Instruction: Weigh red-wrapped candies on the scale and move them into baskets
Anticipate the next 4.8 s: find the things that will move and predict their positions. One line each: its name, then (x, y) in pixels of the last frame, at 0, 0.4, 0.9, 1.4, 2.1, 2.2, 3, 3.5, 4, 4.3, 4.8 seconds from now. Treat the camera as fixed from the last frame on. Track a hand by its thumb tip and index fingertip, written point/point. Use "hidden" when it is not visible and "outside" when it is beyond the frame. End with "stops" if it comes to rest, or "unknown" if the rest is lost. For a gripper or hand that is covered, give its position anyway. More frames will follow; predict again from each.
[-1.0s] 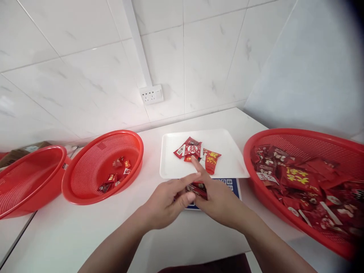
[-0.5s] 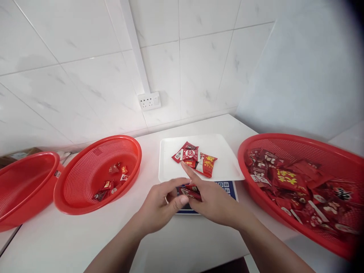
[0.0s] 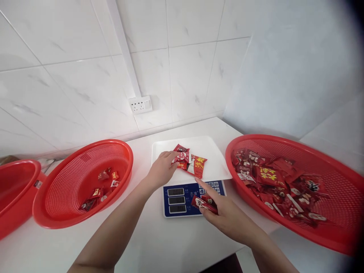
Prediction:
red plastic mesh basket: (84, 183) (84, 183) (84, 183) (82, 197) outside (2, 234) stops
red plastic mesh basket: (16, 196) (16, 196) (16, 196) (16, 196) (16, 196) (16, 196) (101, 181) stops
red candy packet with white pattern: (183, 156) (183, 156) (183, 156) (183, 156) (183, 156) (183, 156) (183, 156) (183, 156) (166, 153) (160, 158) (148, 167)
dark red candy packet with white characters: (204, 203) (212, 209) (210, 215) (204, 218) (200, 219) (200, 219) (203, 219) (205, 222) (210, 221) (207, 216) (214, 222)
left hand: (178, 163)/(182, 156) (173, 176)/(173, 159) (66, 180)/(52, 171) (57, 185)/(56, 181) (31, 201)/(51, 196) (34, 191)/(53, 182) (115, 211)/(130, 198) (172, 164)/(174, 154) (166, 156)/(169, 146) (154, 160)/(152, 151) (181, 156)/(180, 151)
right hand: (202, 206)/(196, 176) (208, 211)/(201, 187) (204, 217)/(198, 196) (198, 222)/(191, 201) (195, 224)/(188, 203) (195, 224)/(188, 204) (198, 223)/(190, 202) (203, 227)/(192, 203) (209, 225)/(197, 202) (205, 221)/(193, 200) (211, 227)/(200, 203)

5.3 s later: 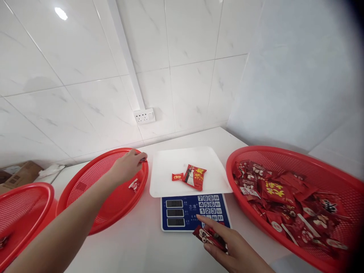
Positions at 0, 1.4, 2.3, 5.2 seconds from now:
large red packet with yellow lettering: (195, 177) (155, 163) (132, 183) (132, 183)
small dark red candy: (142, 159) hidden (121, 175) (121, 175)
dark red candy packet with white characters: (208, 237) (214, 242) (207, 230) (176, 172)
left hand: (143, 161)/(147, 160) (158, 165)/(156, 158) (209, 224)/(213, 218) unknown
right hand: (205, 242)/(195, 216) (212, 250)/(200, 219) (204, 245)/(204, 221) (300, 198)/(289, 190)

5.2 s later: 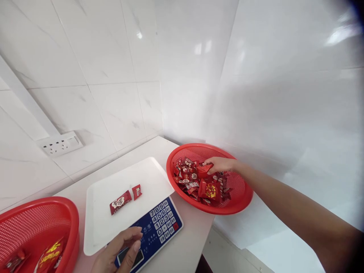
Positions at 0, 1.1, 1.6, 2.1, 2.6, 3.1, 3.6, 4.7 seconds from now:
dark red candy packet with white characters: hidden hidden hidden hidden (144, 254) outside outside hidden
dark red candy packet with white picture: hidden hidden hidden hidden (161, 228) (152, 205) outside (164, 225)
right hand: (209, 175)/(204, 172) (189, 170)/(188, 167) (183, 164)/(183, 161) (191, 159)/(193, 157) (152, 241)/(156, 232) (142, 208)/(142, 196) outside (151, 209)/(151, 199)

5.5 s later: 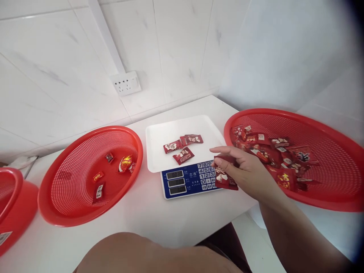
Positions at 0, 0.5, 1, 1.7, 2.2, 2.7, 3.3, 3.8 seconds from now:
dark red candy packet with white picture: (224, 176) (196, 156) (199, 148) (189, 140) (195, 142) (199, 147) stops
bright red candy with gold print: (181, 175) (181, 163) hidden hidden hidden (160, 163) (199, 226) (209, 223)
left hand: outside (198, 162)/(191, 163) (168, 153)/(170, 153) (169, 150)/(177, 143) (176, 145)/(179, 143) (166, 167)/(169, 149) (205, 238)/(199, 191) (214, 232)/(215, 231)
right hand: (213, 158)/(208, 152) (197, 139)/(190, 132) (193, 147)/(188, 147) (196, 143)/(188, 139) (196, 145)/(195, 141) (196, 146)/(190, 144) (202, 224)/(207, 232) (214, 223)/(217, 228)

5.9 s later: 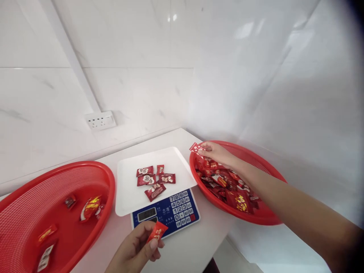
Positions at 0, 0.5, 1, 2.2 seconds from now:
bright red candy with gold print: (158, 232) (145, 247) outside outside
pinkish red packet with white circles: (197, 149) (153, 181) stops
left hand: (159, 235)/(162, 236) (144, 252)/(148, 250) outside outside
right hand: (197, 151)/(198, 150) (161, 173)/(156, 164) outside outside

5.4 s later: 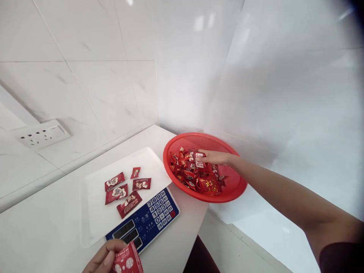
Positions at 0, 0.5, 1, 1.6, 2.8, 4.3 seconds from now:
pinkish red packet with white circles: hidden hidden outside outside outside (195, 184)
red candy with black and white lettering: hidden (194, 160) (191, 163) (128, 185) (130, 183) (130, 183)
right hand: (196, 159)/(191, 153) (190, 165)/(188, 158) (191, 164)/(189, 166) (134, 182)/(128, 177) outside (203, 189)/(203, 181)

